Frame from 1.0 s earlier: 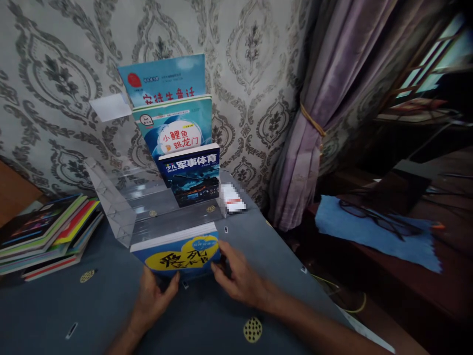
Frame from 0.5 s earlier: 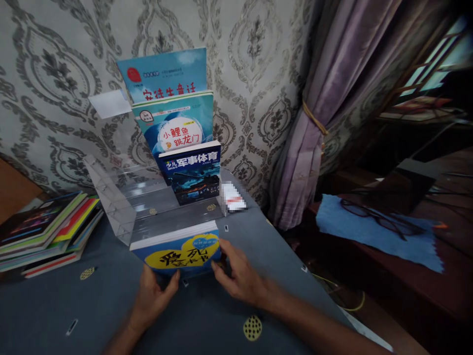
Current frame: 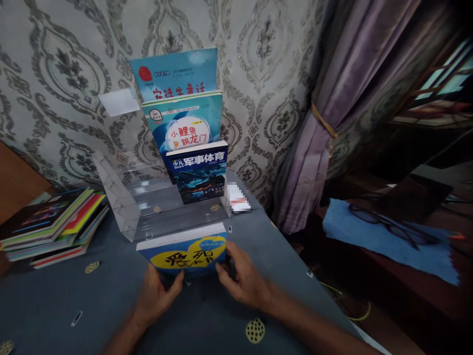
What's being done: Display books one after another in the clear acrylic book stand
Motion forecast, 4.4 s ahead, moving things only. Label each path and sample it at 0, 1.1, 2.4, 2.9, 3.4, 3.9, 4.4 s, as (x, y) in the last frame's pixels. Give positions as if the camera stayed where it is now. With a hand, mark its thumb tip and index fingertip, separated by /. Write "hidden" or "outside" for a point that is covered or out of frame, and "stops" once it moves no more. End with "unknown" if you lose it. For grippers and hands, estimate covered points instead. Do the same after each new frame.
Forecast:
blue book with yellow heart: (188, 259) (199, 261) (193, 296) (190, 287) (188, 276) (191, 270) (198, 275)
left hand: (178, 267)/(168, 252) (170, 265)/(176, 244) (185, 295)/(188, 278) (192, 292)/(187, 276) (196, 278)/(187, 269) (196, 271)/(186, 255) (184, 259)/(186, 255)
right hand: (218, 265)/(210, 241) (216, 263)/(213, 261) (213, 287)/(211, 258) (205, 295)/(206, 255) (203, 277)/(207, 260) (207, 263)/(208, 250) (210, 245)/(206, 239)

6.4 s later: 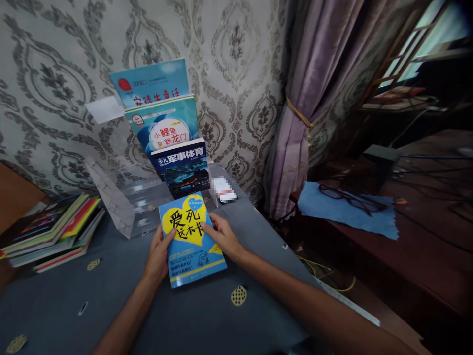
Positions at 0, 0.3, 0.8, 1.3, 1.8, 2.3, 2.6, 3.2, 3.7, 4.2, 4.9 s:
blue book with yellow heart: (191, 241) (192, 226) (189, 199) (176, 154) (180, 158) (181, 162) (181, 163) (183, 169) (185, 174) stops
left hand: (182, 229)/(175, 219) (183, 215)/(176, 208) (180, 192)/(172, 183) (166, 153)/(156, 137) (167, 158)/(158, 143) (171, 161)/(163, 149) (166, 161)/(160, 154) (166, 168)/(158, 165) (169, 173)/(159, 172) (171, 175)/(161, 174) (171, 175)/(161, 175)
right hand: (197, 224)/(197, 221) (202, 213)/(201, 210) (201, 189)/(198, 185) (196, 151)/(195, 149) (196, 152)/(197, 151) (197, 157)/(196, 153) (195, 157)/(196, 154) (198, 163)/(201, 164) (201, 169)/(203, 169) (203, 166)/(201, 153) (204, 168)/(198, 161)

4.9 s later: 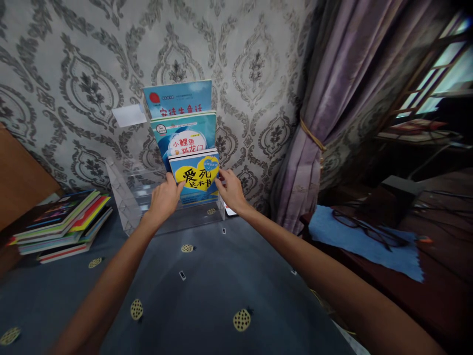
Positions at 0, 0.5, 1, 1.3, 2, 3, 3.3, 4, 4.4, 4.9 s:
left hand: (183, 182)/(173, 181) (182, 183)/(174, 183) (183, 186)/(173, 184) (177, 193)/(171, 185) (182, 239)/(187, 238) (180, 240)/(183, 242) (158, 228)/(164, 225) (178, 170)/(180, 155) (182, 168)/(184, 158) (182, 168)/(185, 160)
right hand: (216, 179)/(211, 171) (218, 182)/(212, 181) (219, 186)/(213, 176) (220, 193)/(218, 184) (199, 241)/(194, 243) stops

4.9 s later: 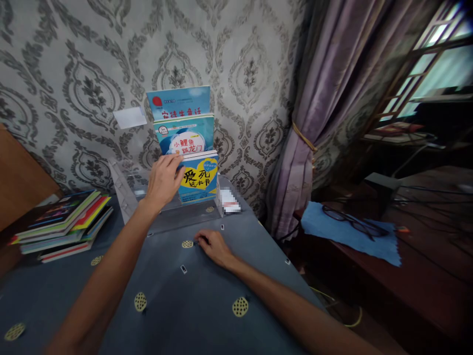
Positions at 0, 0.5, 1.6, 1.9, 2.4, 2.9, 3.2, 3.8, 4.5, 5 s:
black book with colorful pictures: (52, 212) (52, 212) (52, 212) (55, 213) (51, 218) (50, 219) (50, 219) (52, 220) (54, 226) (60, 227)
left hand: (183, 167)/(186, 159) (183, 167)/(185, 156) (115, 219)/(119, 212) (82, 219)/(70, 211) (76, 223)/(66, 221) (76, 222)/(68, 219) (73, 225)/(68, 221) (71, 227)/(68, 221) (67, 237)/(72, 225) (63, 249)/(76, 227)

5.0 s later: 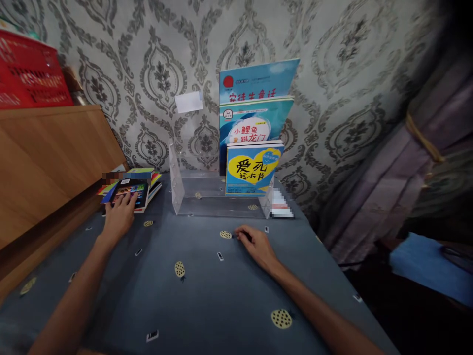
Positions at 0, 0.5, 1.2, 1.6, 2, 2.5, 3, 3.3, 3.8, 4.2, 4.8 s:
black book with colorful pictures: (130, 190) (136, 201) (122, 183) (119, 180) (118, 178) (134, 187) (154, 209) (154, 228) (170, 258) (200, 265) (222, 263)
left hand: (130, 208)/(138, 193) (134, 216)/(143, 201) (122, 192)/(126, 185) (126, 184)/(123, 185) (120, 184)/(123, 178) (135, 197)/(142, 186) (154, 228)/(161, 217) (154, 244)/(160, 233) (169, 280)/(178, 273) (195, 297)/(209, 281) (223, 256)/(225, 246)

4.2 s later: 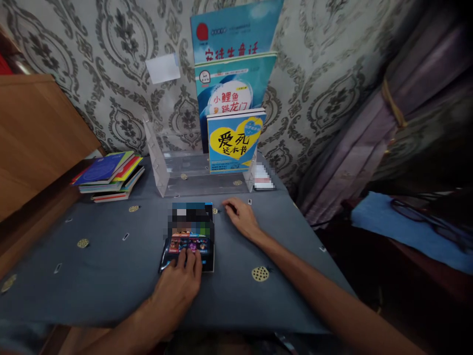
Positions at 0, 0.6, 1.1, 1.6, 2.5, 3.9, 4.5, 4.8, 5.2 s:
black book with colorful pictures: (189, 241) (209, 236) stops
left hand: (185, 268)/(198, 253) (209, 229)/(211, 221) (196, 209)/(199, 203) (196, 208)/(200, 203) (195, 208)/(199, 203) (198, 213)/(199, 204) (192, 210)/(197, 206) (192, 210)/(197, 206) (203, 227)/(206, 220)
right hand: (227, 207)/(220, 206) (225, 214)/(218, 213) (227, 212)/(221, 205) (227, 212)/(221, 205) (225, 214)/(220, 209) (216, 231)/(213, 214) (217, 226)/(212, 214) (219, 223)/(211, 214) (220, 222)/(212, 214)

